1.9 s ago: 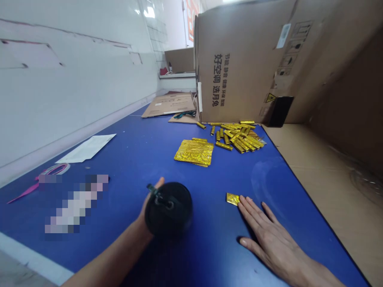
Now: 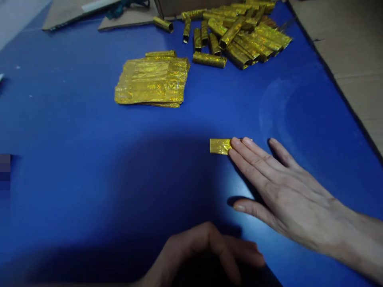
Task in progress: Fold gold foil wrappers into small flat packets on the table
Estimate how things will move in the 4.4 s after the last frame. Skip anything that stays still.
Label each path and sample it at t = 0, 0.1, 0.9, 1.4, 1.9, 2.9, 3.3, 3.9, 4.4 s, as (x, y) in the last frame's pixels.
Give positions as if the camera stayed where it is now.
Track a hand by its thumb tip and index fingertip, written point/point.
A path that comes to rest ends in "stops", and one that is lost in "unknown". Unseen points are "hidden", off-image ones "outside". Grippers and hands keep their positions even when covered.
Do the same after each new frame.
black tumbler with handle and straw: (230, 269) outside stops
folded gold foil wrapper: (227, 147) (227, 146) (231, 143) (233, 141) (236, 142) (237, 138) (238, 140) (238, 137) (240, 140)
left hand: outside outside/(227, 277) (247, 210)/(231, 147) unknown
right hand: (237, 202)/(230, 152) (236, 199)/(230, 151) (238, 191)/(236, 144) (231, 194)/(231, 142) (243, 186)/(242, 140) (237, 189)/(240, 141) (248, 180)/(249, 139) (239, 189)/(239, 141) (250, 179)/(248, 140)

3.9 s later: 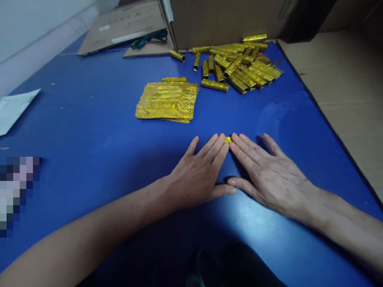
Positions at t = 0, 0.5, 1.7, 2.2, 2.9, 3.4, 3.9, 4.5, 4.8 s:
folded gold foil wrapper: (229, 140) (231, 143) (230, 140) (232, 142) (231, 138) (234, 140) (234, 140) (236, 148) (236, 154)
right hand: (230, 180)/(230, 144) (238, 172)/(237, 144) (233, 179)/(232, 142) (240, 169)/(241, 140) (233, 178)/(234, 141) (238, 172)/(239, 140) (240, 173)/(240, 141) (251, 157)/(240, 148) (251, 158)/(239, 150)

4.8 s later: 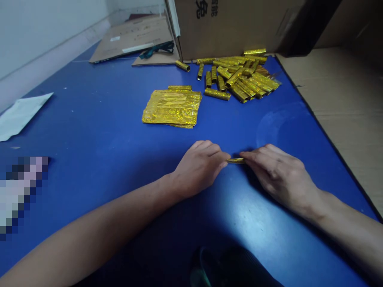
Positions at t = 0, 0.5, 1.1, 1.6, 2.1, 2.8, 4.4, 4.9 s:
black tumbler with handle and straw: (241, 269) (241, 269) (241, 269) (241, 269) (241, 269) (241, 269) hidden (7, 187)
folded gold foil wrapper: (235, 160) (233, 163) (233, 148) (237, 151) (234, 147) stops
left hand: (226, 163)/(229, 160) (224, 159)/(228, 157) (239, 187)/(237, 156) (237, 186)/(236, 156) stops
right hand: (249, 165)/(238, 157) (246, 163)/(238, 161) (241, 166)/(237, 150) (251, 169)/(250, 155) (235, 182)/(236, 152) (240, 178)/(240, 147) (236, 180)/(235, 151) (237, 183)/(235, 151)

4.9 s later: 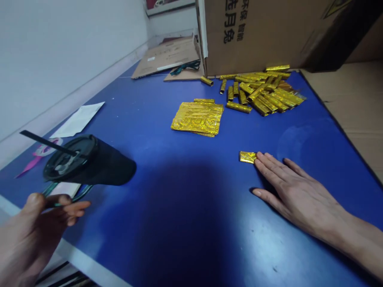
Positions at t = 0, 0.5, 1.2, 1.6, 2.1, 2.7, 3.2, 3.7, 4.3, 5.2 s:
folded gold foil wrapper: (252, 158) (253, 158) (256, 153) (258, 154) (255, 150) (252, 145) (253, 147) (249, 147) stops
right hand: (256, 191)/(255, 161) (255, 188)/(255, 160) (256, 183)/(256, 155) (260, 181)/(260, 156) unknown

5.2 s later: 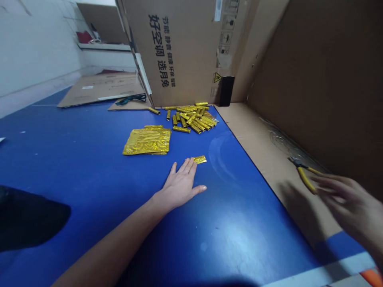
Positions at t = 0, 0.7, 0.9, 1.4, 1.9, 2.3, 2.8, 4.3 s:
folded gold foil wrapper: (198, 160) (202, 168) (199, 167) (199, 167) (203, 170) (201, 171) (200, 173) (194, 178)
left hand: (203, 186)/(198, 164) (206, 190)/(203, 168) (203, 193)/(200, 171) (203, 192)/(199, 170) (205, 189)/(200, 174) (200, 184)/(200, 172) (195, 176)/(199, 175) (197, 194)/(192, 177)
right hand: (302, 194)/(295, 182) (208, 184)/(204, 166) unknown

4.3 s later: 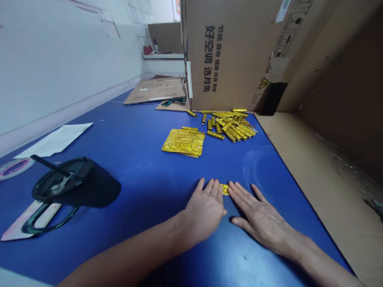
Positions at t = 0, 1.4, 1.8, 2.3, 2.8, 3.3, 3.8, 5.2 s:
left hand: (225, 209)/(223, 188) (220, 194)/(223, 194) (219, 188)/(219, 190) (219, 184)/(213, 187) (218, 187)/(212, 186) (222, 200)/(223, 196) (227, 202)/(226, 190) (223, 192)/(217, 188)
right hand: (234, 219)/(227, 190) (238, 196)/(233, 193) (239, 191)/(238, 194) (239, 189)/(241, 194) (238, 189)/(240, 193) (235, 198)/(233, 197) (232, 204)/(227, 198) (234, 195)/(236, 193)

